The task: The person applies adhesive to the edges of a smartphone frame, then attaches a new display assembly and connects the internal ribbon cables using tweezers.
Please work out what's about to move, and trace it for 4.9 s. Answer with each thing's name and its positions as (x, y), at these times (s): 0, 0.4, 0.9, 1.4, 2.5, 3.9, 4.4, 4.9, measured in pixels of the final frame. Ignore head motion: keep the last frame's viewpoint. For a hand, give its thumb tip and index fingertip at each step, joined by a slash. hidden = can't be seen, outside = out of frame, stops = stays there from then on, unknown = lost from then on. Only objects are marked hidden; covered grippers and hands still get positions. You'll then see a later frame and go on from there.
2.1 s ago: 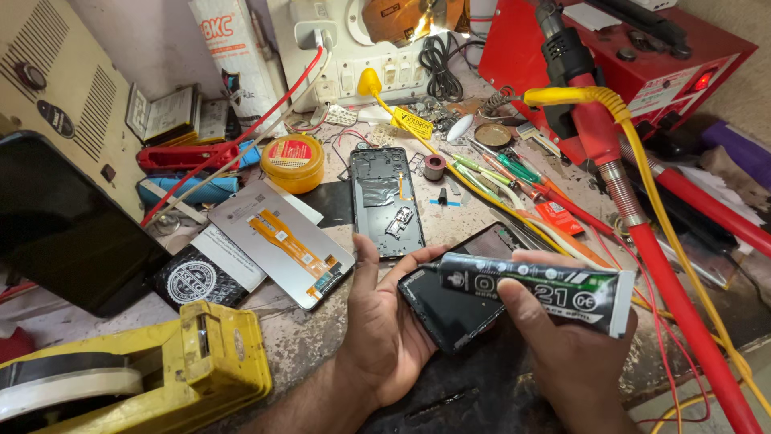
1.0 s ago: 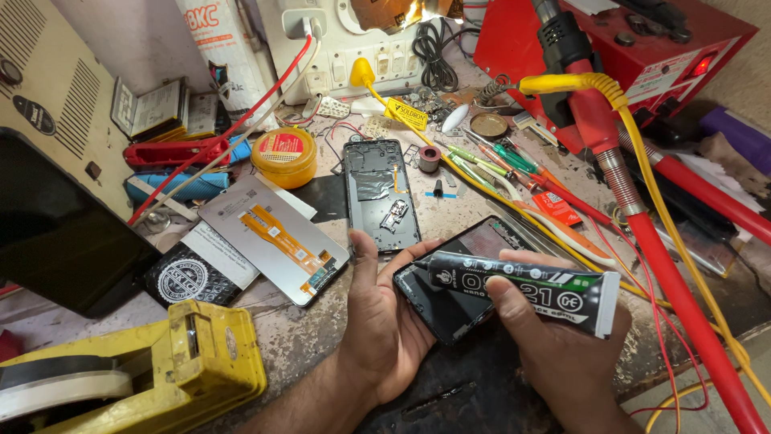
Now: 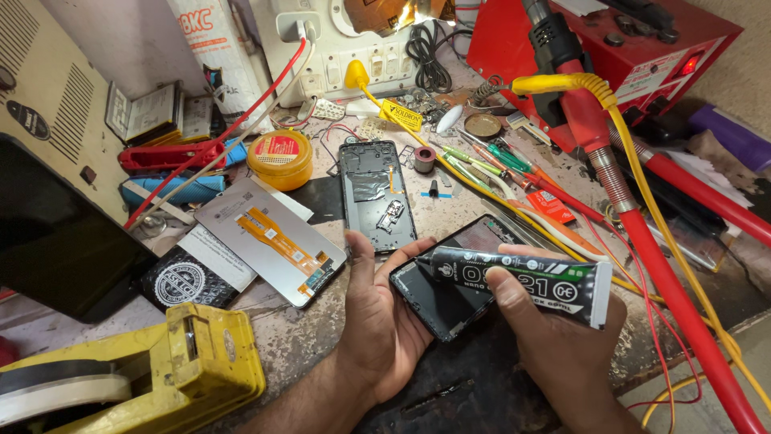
black and green glue tube: (518, 280) (521, 277) (522, 276) (536, 257) (529, 250) (540, 241) (544, 239) (548, 234)
left hand: (344, 232)/(437, 244) (344, 232)/(436, 243) (344, 233)/(434, 246) (346, 232)/(435, 243) (347, 232)/(435, 245) (344, 233)/(430, 245) (358, 234)/(429, 245) (380, 248)/(433, 245)
right hand: (497, 276)/(512, 254) (501, 271)/(515, 248) (500, 269)/(513, 249) (519, 251)/(530, 234) (511, 251)/(516, 230) (523, 240)/(533, 237) (530, 238)/(535, 236) (534, 232)/(539, 231)

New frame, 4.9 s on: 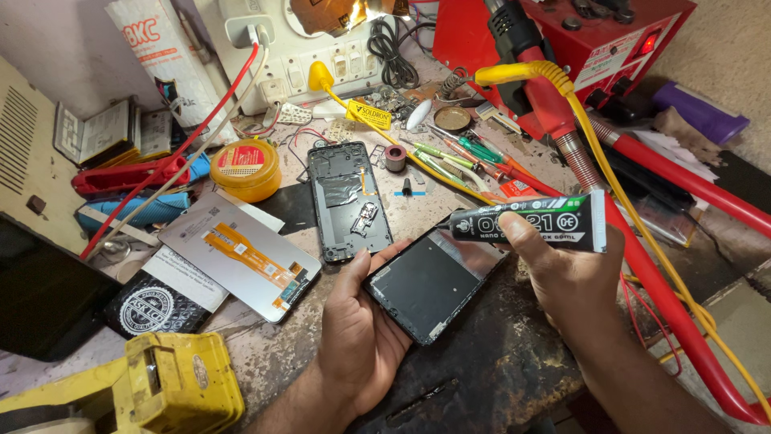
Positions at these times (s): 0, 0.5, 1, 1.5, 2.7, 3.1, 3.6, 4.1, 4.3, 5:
black smartphone frame: (435, 278) (435, 278) (437, 276) (436, 277) (436, 275) (435, 275) (437, 275) (444, 277) (451, 280) (458, 295)
black and green glue tube: (526, 223) (530, 219) (535, 214) (536, 212) (541, 207) (542, 207) (542, 207) (560, 226) (563, 237) (563, 248)
left hand: (360, 253)/(414, 244) (362, 252)/(414, 245) (364, 252)/(414, 245) (364, 255)/(411, 244) (364, 253)/(406, 243) (364, 253)/(408, 243) (364, 253)/(406, 242) (388, 284)/(413, 235) (395, 291)/(422, 241) (370, 256)/(435, 254)
right hand: (512, 223)/(518, 220) (516, 216)/(519, 208) (520, 209)/(527, 200) (521, 207)/(526, 200) (529, 201)/(530, 196) (529, 201)/(532, 196) (528, 201)/(534, 195) (564, 213)/(564, 207) (577, 232)/(579, 214) (600, 242)/(557, 217)

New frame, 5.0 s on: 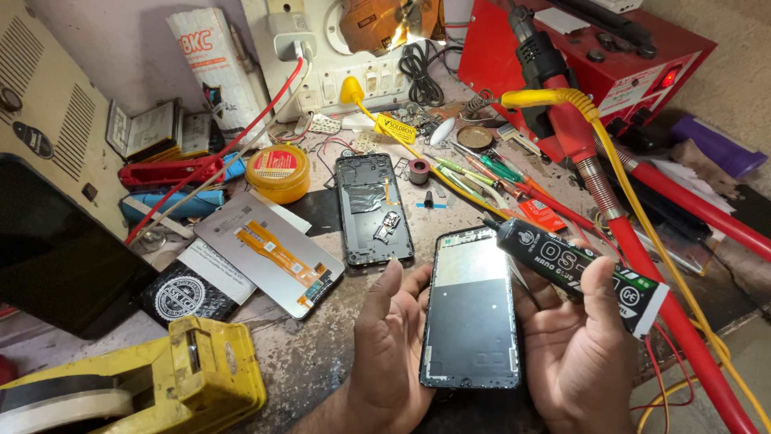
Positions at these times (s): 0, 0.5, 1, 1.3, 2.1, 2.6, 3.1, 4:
black smartphone frame: (471, 307) (465, 307) (468, 314) (464, 317) (466, 325) stops
black and green glue tube: (577, 268) (575, 269) (550, 253) (538, 246) (490, 246) (486, 247) (496, 246) (508, 247)
left hand: (388, 262)/(449, 266) (388, 258)/(455, 262) (384, 254)/(438, 252) (368, 251)/(434, 238) (368, 252)/(435, 244) (368, 248)/(444, 241) (367, 247)/(442, 241) (368, 250)/(434, 245)
right hand: (615, 264)/(572, 238) (611, 264)/(573, 242) (576, 245)/(549, 231) (537, 244)/(538, 229) (479, 252)/(483, 251) (478, 254)/(481, 250) (487, 250)/(490, 249) (502, 250)/(507, 244)

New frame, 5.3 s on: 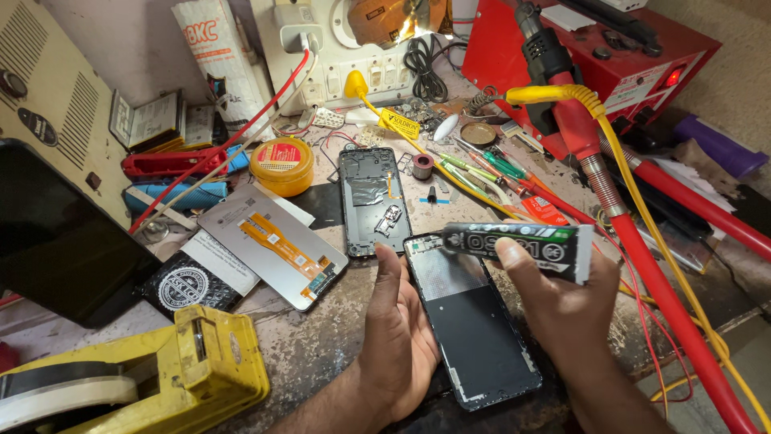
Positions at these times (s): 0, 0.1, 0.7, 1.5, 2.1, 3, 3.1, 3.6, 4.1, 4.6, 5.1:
black smartphone frame: (469, 317) (470, 317) (468, 315) (468, 314) (468, 315) (458, 330) (458, 326) (459, 323) stops
black and green glue tube: (517, 246) (506, 246) (522, 244) (538, 243) (546, 242) (557, 244) (543, 247) (518, 244) (518, 244) (517, 245) (521, 253)
left hand: (376, 243)/(446, 237) (376, 243)/(446, 236) (375, 246)/(429, 238) (374, 240)/(445, 237) (376, 244)/(442, 242) (370, 235)/(437, 245) (363, 238)/(438, 244) (366, 238)/(437, 243) (368, 239)/(437, 244) (369, 240)/(433, 244) (370, 239)/(427, 244)
right hand: (508, 246)/(511, 237) (498, 248)/(500, 244) (514, 244)/(518, 241) (528, 242)/(532, 238) (536, 240)/(540, 231) (558, 245)/(560, 229) (535, 246)/(538, 241) (510, 245)/(514, 240) (507, 244)/(516, 246) (509, 246)/(513, 244) (512, 256)/(517, 253)

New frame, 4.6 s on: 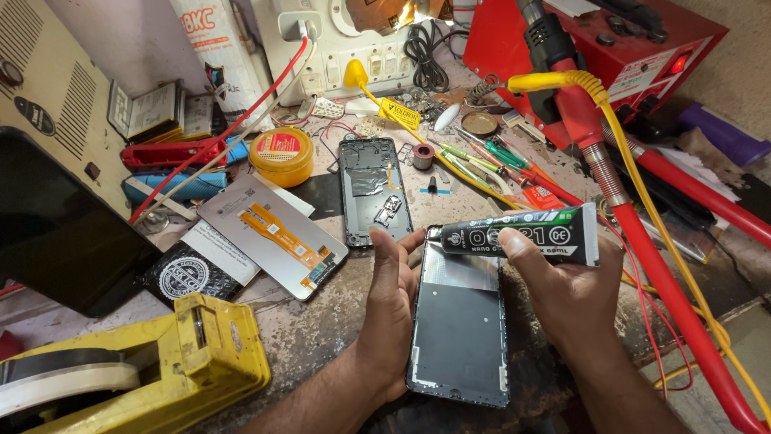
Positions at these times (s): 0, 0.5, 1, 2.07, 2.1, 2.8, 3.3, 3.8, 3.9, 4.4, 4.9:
black and green glue tube: (518, 235) (521, 244) (519, 243) (520, 247) (519, 246) (523, 268) (527, 269) (526, 282) stops
right hand: (509, 236)/(514, 235) (513, 246)/(518, 243) (512, 246)/(517, 245) (512, 250)/(519, 249) (512, 249)/(517, 249) (512, 269)/(524, 272) (515, 270)/(528, 275) (515, 285)/(527, 279) (516, 284)/(527, 276) (515, 276)/(531, 278) (518, 278)/(530, 276)

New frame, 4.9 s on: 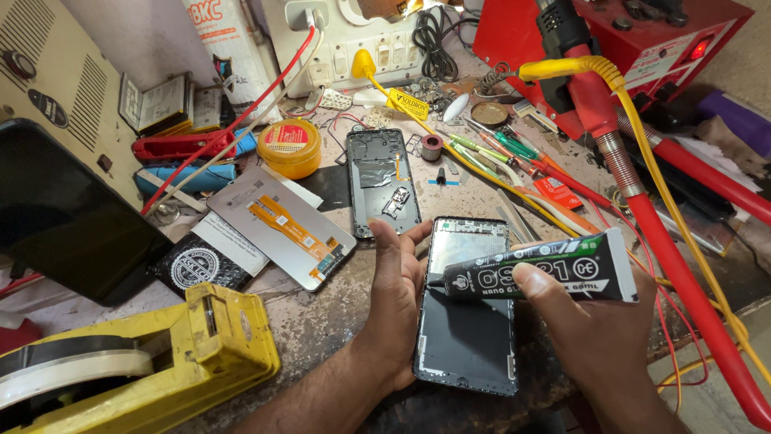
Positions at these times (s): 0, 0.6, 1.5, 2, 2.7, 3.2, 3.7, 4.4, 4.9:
black smartphone frame: (467, 304) (468, 302) (469, 301) (468, 298) (468, 298) (463, 265) (436, 237) stops
black and green glue tube: (537, 270) (538, 284) (542, 288) (547, 305) (546, 304) (614, 269) (602, 333) (556, 334) (565, 333)
left hand: (369, 220)/(439, 226) (368, 219)/(438, 227) (368, 219)/(440, 226) (367, 216)/(441, 223) (366, 217)/(441, 225) (355, 214)/(411, 206) (381, 210)/(415, 189) (381, 213)/(414, 199) (381, 212)/(415, 198)
right hand: (527, 271)/(540, 268) (524, 286)/(533, 274) (529, 291)/(536, 276) (533, 311)/(539, 287) (531, 310)/(539, 288) (635, 270)/(610, 244) (595, 330)/(612, 310) (544, 335)/(552, 307) (549, 334)/(560, 310)

